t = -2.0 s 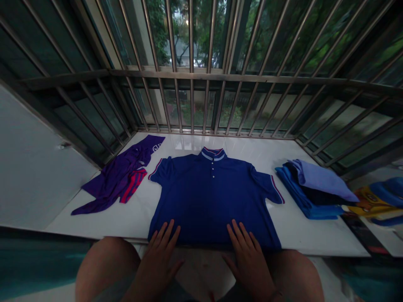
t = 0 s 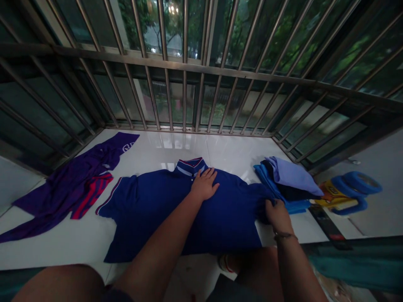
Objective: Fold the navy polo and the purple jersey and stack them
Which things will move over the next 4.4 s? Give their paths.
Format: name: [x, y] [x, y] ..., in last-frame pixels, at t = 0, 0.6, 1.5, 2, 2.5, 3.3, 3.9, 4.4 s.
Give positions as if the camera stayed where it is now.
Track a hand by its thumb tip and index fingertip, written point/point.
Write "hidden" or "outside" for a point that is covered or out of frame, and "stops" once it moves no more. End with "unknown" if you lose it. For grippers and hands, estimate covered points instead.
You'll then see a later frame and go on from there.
navy polo shirt: [189, 214] [179, 211] [179, 216] [186, 218] [188, 221] [184, 213] [190, 214] [190, 216]
left hand: [219, 183]/[217, 172] [216, 181]/[218, 173] [120, 201]/[107, 204] [142, 235]/[146, 219] [134, 229]/[142, 217] [162, 182]/[162, 180] [176, 168]/[178, 167] [173, 178]/[176, 174]
right hand: [266, 198]/[268, 201] [221, 228]/[217, 211] [231, 220]/[232, 205] [231, 219]/[233, 206] [160, 194]/[162, 189] [198, 165]/[202, 162] [209, 166]/[207, 165] [215, 181]/[213, 179]

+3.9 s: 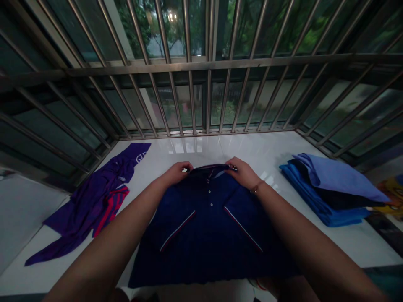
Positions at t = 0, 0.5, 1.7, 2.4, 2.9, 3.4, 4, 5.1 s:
left hand: [191, 176]/[193, 175] [188, 189]/[192, 184] [167, 189]/[163, 184] [149, 215]/[156, 212] [167, 194]/[169, 187] [168, 165]/[165, 165] [148, 250]/[154, 241] [131, 267]/[137, 249]
right hand: [226, 171]/[224, 170] [236, 189]/[232, 186] [247, 181]/[248, 179] [277, 210]/[269, 207] [258, 194]/[252, 186] [250, 159]/[248, 158] [291, 251]/[277, 240] [280, 237]/[287, 251]

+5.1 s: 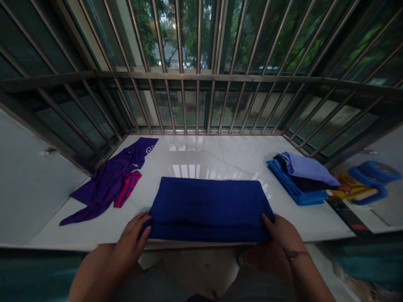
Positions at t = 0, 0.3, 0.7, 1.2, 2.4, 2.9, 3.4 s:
navy polo shirt: [211, 210] [209, 211] [190, 206] [188, 207] [187, 213] stops
left hand: [148, 228]/[151, 217] [154, 219]/[159, 212] [165, 180]/[171, 185] [178, 185]/[172, 185] [178, 182]/[174, 185] [185, 213]/[190, 202] [158, 240]/[175, 223]
right hand: [263, 212]/[269, 223] [266, 190]/[268, 195] [170, 204]/[168, 202] [172, 222]/[169, 218] [204, 176]/[205, 182] [205, 201]/[215, 193] [213, 204]/[222, 195]

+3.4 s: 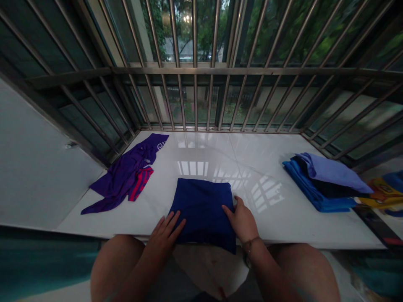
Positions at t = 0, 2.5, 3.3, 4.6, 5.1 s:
navy polo shirt: [203, 211] [336, 171] stops
purple jersey with pink-striped sleeve: [126, 174] [126, 172] [182, 225] [211, 266] [198, 271]
left hand: [169, 236]/[186, 221] [146, 187]/[145, 185] unknown
right hand: [224, 204]/[233, 196] [267, 290]/[259, 285] [233, 257]/[214, 241] unknown

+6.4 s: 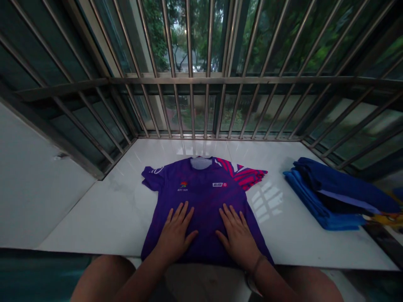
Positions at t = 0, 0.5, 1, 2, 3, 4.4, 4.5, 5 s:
purple jersey with pink-striped sleeve: [204, 210] [200, 212] [205, 216] [204, 216] [199, 215] [202, 217] [202, 217] [197, 216]
left hand: [193, 228]/[193, 208] [189, 230]/[192, 216] [224, 172]/[223, 165] [212, 170]/[217, 165] [206, 165]/[211, 164] [217, 168]/[214, 160] [212, 166]/[210, 158] [146, 187]/[141, 189]
right hand: [217, 230]/[219, 209] [243, 222]/[240, 212] [261, 186]/[262, 190] [261, 175]/[260, 179] [237, 208]/[228, 200] [233, 202]/[231, 188] stops

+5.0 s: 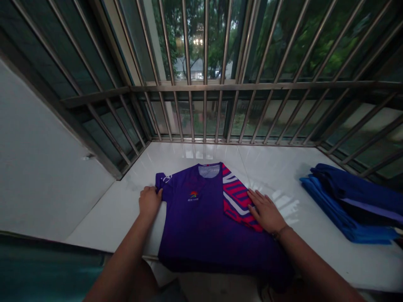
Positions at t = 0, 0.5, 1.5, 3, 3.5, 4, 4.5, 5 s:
left hand: [161, 188]/[157, 190] [185, 220]/[189, 205] [167, 206]/[174, 203] [168, 201]/[172, 205] [165, 204]/[171, 200] [173, 203]/[177, 197] [202, 186]/[197, 176] [205, 170]/[204, 164]
right hand: [248, 205]/[246, 192] [214, 203]/[212, 199] [205, 190]/[208, 192] [182, 234]/[181, 231] [186, 241]/[185, 238] [231, 231]/[230, 215] [238, 235]/[238, 219] [240, 239]/[238, 222]

